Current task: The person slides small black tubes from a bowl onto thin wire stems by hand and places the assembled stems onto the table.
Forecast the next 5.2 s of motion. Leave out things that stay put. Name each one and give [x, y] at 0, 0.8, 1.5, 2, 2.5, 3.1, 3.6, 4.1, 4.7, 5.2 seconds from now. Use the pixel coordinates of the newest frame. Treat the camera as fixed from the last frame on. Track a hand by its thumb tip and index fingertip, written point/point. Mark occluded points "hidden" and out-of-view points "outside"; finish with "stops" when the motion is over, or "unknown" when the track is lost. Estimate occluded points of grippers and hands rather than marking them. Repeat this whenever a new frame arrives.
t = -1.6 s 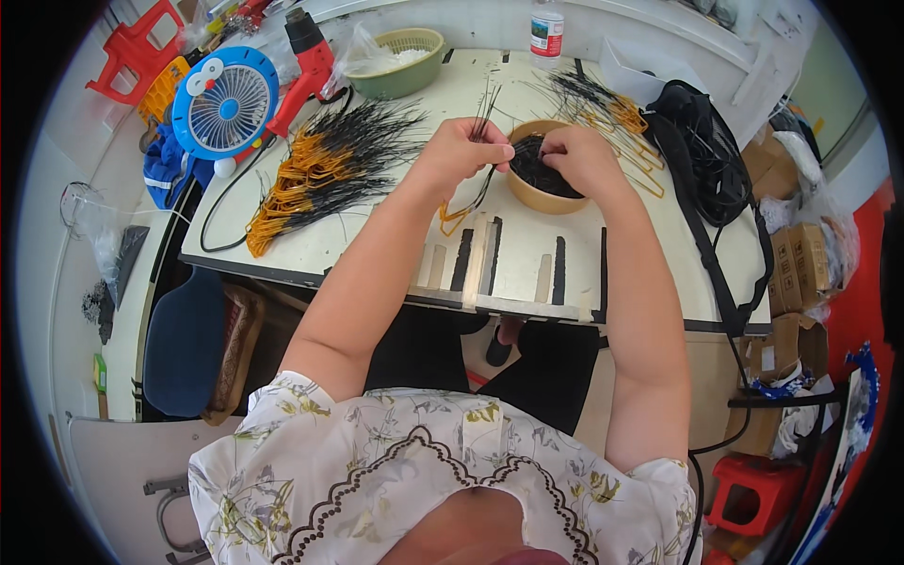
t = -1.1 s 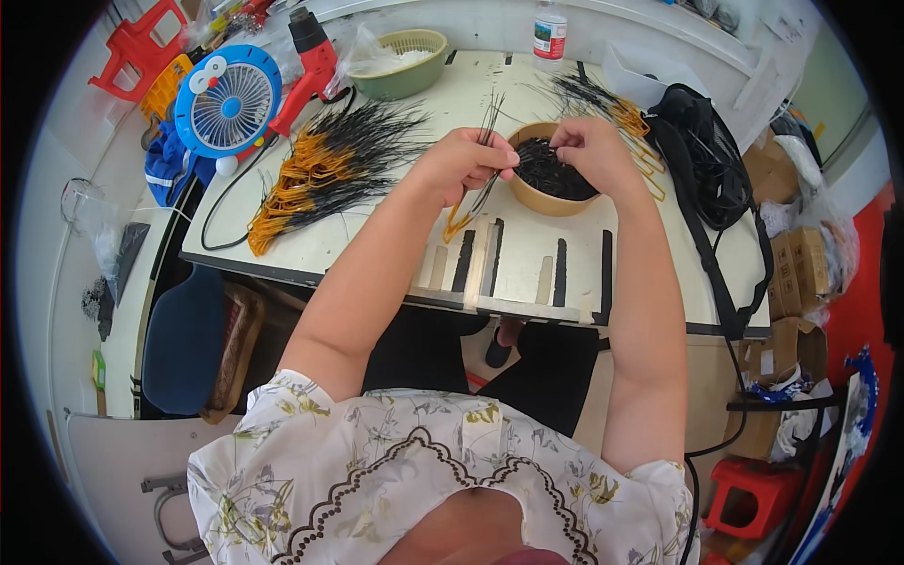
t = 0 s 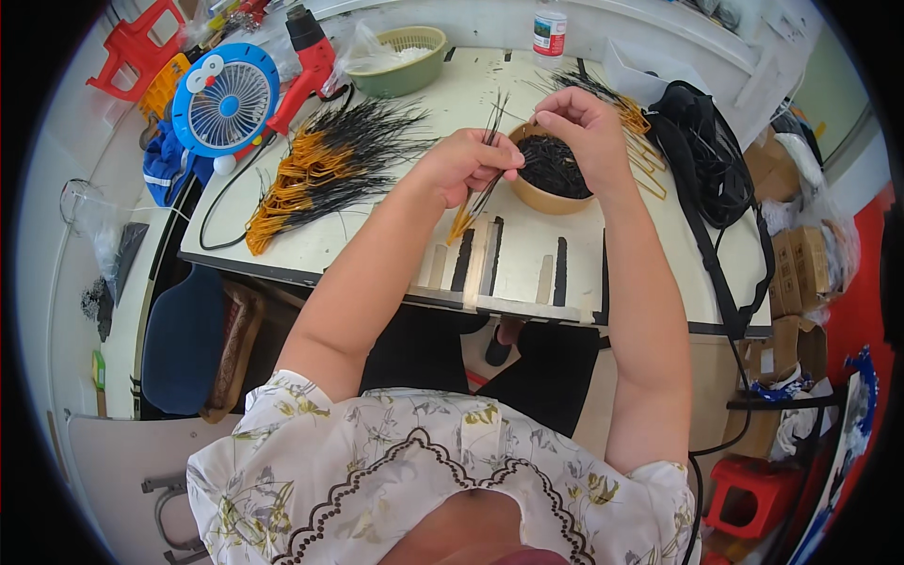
bunch of black and orange wire stems: [482, 167] [484, 168] [484, 166] [491, 160] [487, 144] [495, 142] [512, 164] [511, 144] [519, 156] [538, 130]
left hand: [520, 157]/[513, 156] [524, 167]/[516, 161] [524, 169]/[515, 162] [519, 161]/[514, 157] [515, 135]/[508, 130] [520, 137]/[515, 139] [536, 163]/[537, 163] [535, 139]/[540, 157] [535, 160]/[544, 165] [528, 142]/[535, 146]
right hand: [543, 115]/[542, 109] [538, 125]/[535, 119] [536, 132]/[534, 126] [530, 135]/[539, 140] [541, 113]/[538, 113] [529, 118]/[526, 121] [551, 101]/[547, 104] [549, 106]/[537, 98] [532, 119]/[530, 124] [587, 89]/[579, 89]

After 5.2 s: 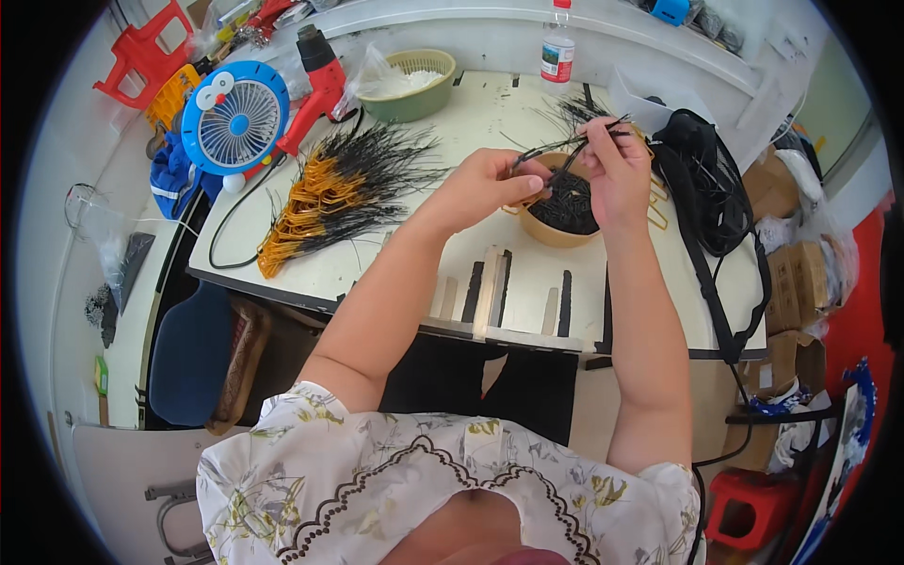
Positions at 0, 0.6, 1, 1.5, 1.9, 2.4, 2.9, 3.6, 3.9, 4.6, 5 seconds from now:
bunch of black and orange wire stems: [548, 167] [518, 147] [514, 144] [500, 141] [505, 148] [501, 148] [504, 152] [500, 152] [503, 152] [500, 151] [515, 158]
left hand: [539, 178]/[545, 182] [536, 168]/[539, 173] [531, 161]/[534, 166] [517, 164]/[517, 164] [521, 167]/[521, 167] [516, 166]/[512, 164] [516, 169]/[514, 164] [517, 168]/[513, 166] [520, 172]/[516, 169] [519, 167]/[520, 169] [532, 180]/[528, 183]
right hand: [596, 127]/[588, 127] [547, 157]/[550, 158] [546, 158]/[552, 164] [554, 145]/[551, 152] [550, 149]/[555, 161] [548, 157]/[550, 160] [545, 160]/[547, 166] [539, 164]/[541, 172] [537, 165]/[539, 175] [553, 160]/[548, 161] [561, 141]/[562, 151]

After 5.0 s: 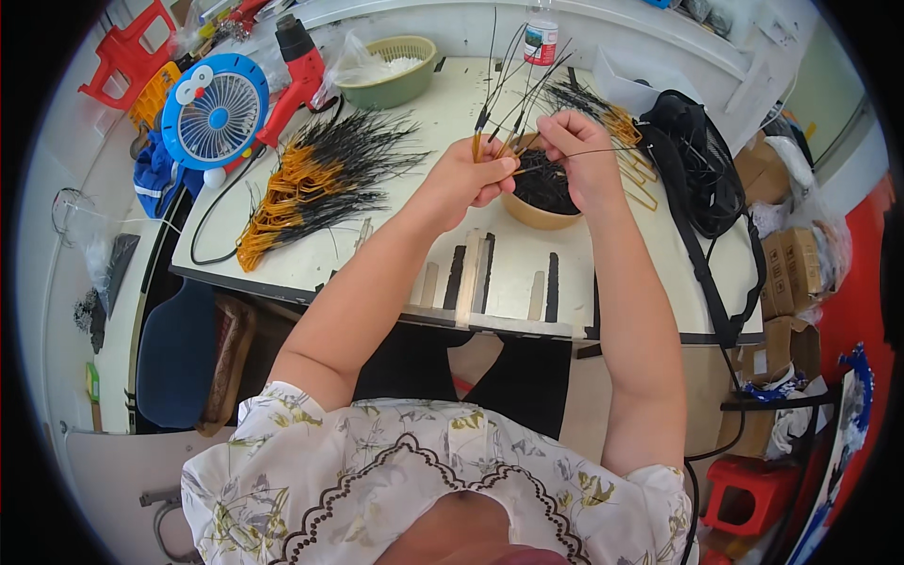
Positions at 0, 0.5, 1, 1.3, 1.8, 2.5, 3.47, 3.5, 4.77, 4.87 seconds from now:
right hand: [543, 120]/[544, 130] [530, 133]/[531, 138] [525, 132]/[536, 145] [524, 135]/[526, 142] [521, 139]/[525, 148] [534, 127]/[532, 131] [524, 140]/[529, 144] [525, 140]/[530, 144] [521, 142]/[527, 149] [519, 145]/[526, 152]

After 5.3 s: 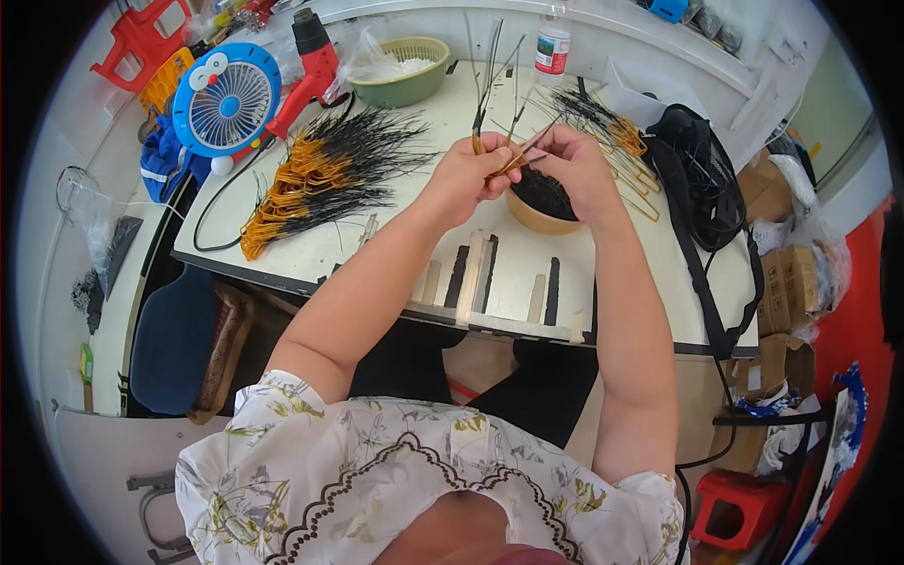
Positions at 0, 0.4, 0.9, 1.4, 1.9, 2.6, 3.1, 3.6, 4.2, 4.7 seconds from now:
right hand: [529, 156]/[529, 153] [532, 153]/[534, 150] [536, 139]/[541, 140] [537, 147]/[542, 146] [536, 147]/[541, 147] [534, 148]/[540, 150] stops

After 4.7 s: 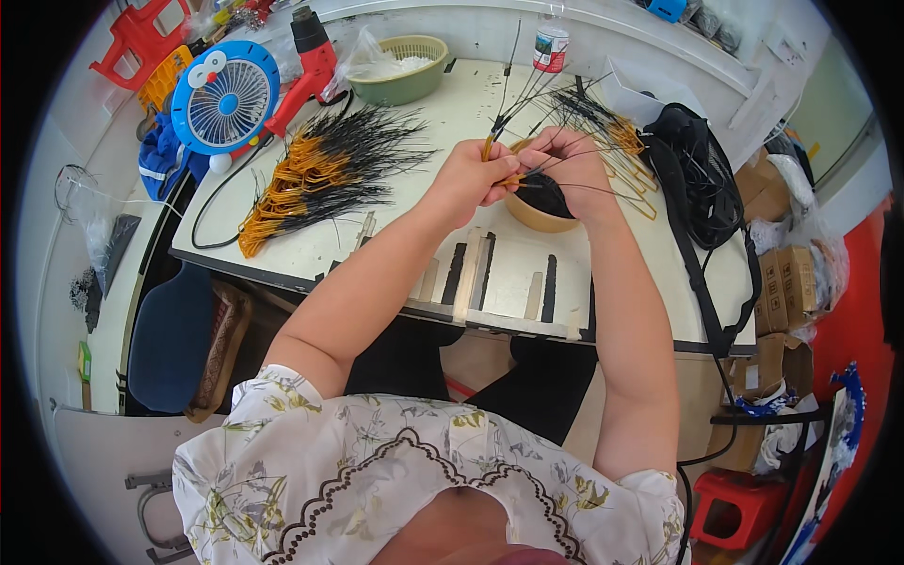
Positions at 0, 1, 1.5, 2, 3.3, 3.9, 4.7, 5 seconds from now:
bunch of black and orange wire stems: [503, 154] [500, 152] [508, 162] [510, 162] [512, 165] [496, 149] [493, 135] [469, 150]
left hand: [515, 159]/[516, 169] [511, 154]/[511, 165] [521, 163]/[524, 173] [523, 170]/[535, 175] [523, 166]/[530, 173] [511, 153]/[517, 168] [476, 120]/[487, 127] [478, 133]/[478, 137]
right hand: [525, 149]/[528, 156] [523, 150]/[524, 153] [549, 127]/[545, 127] [543, 137]/[545, 137] [533, 150]/[532, 152] [509, 169]/[514, 141] [497, 171]/[493, 157] [556, 152]/[548, 138]

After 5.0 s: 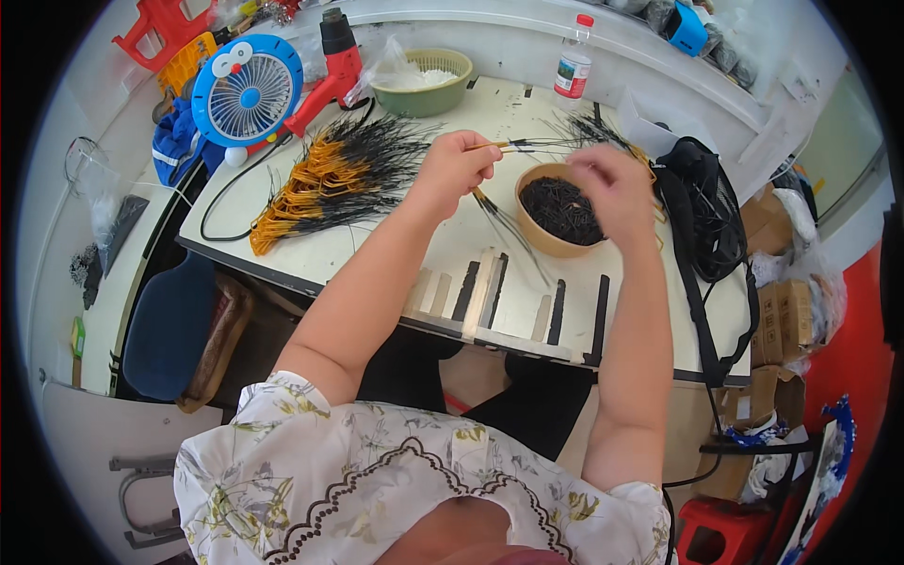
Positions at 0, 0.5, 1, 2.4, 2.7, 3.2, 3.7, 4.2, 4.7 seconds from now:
bunch of black and orange wire stems: [489, 169] [505, 181] [506, 181] [505, 187] stops
left hand: [499, 153]/[498, 157] [512, 165]/[509, 170] [514, 165]/[511, 170] [516, 169]/[516, 176] [518, 172]/[517, 179] [520, 174]/[519, 180] [515, 160]/[522, 176] [513, 158]/[516, 173] [512, 161]/[511, 178]
right hand: [573, 179]/[566, 164] [557, 175]/[561, 167] [547, 183]/[552, 179] [545, 185]/[548, 190] [541, 186]/[543, 187] [537, 185]/[541, 187] [562, 171]/[567, 170] [560, 177]/[562, 169] [557, 178]/[559, 172]

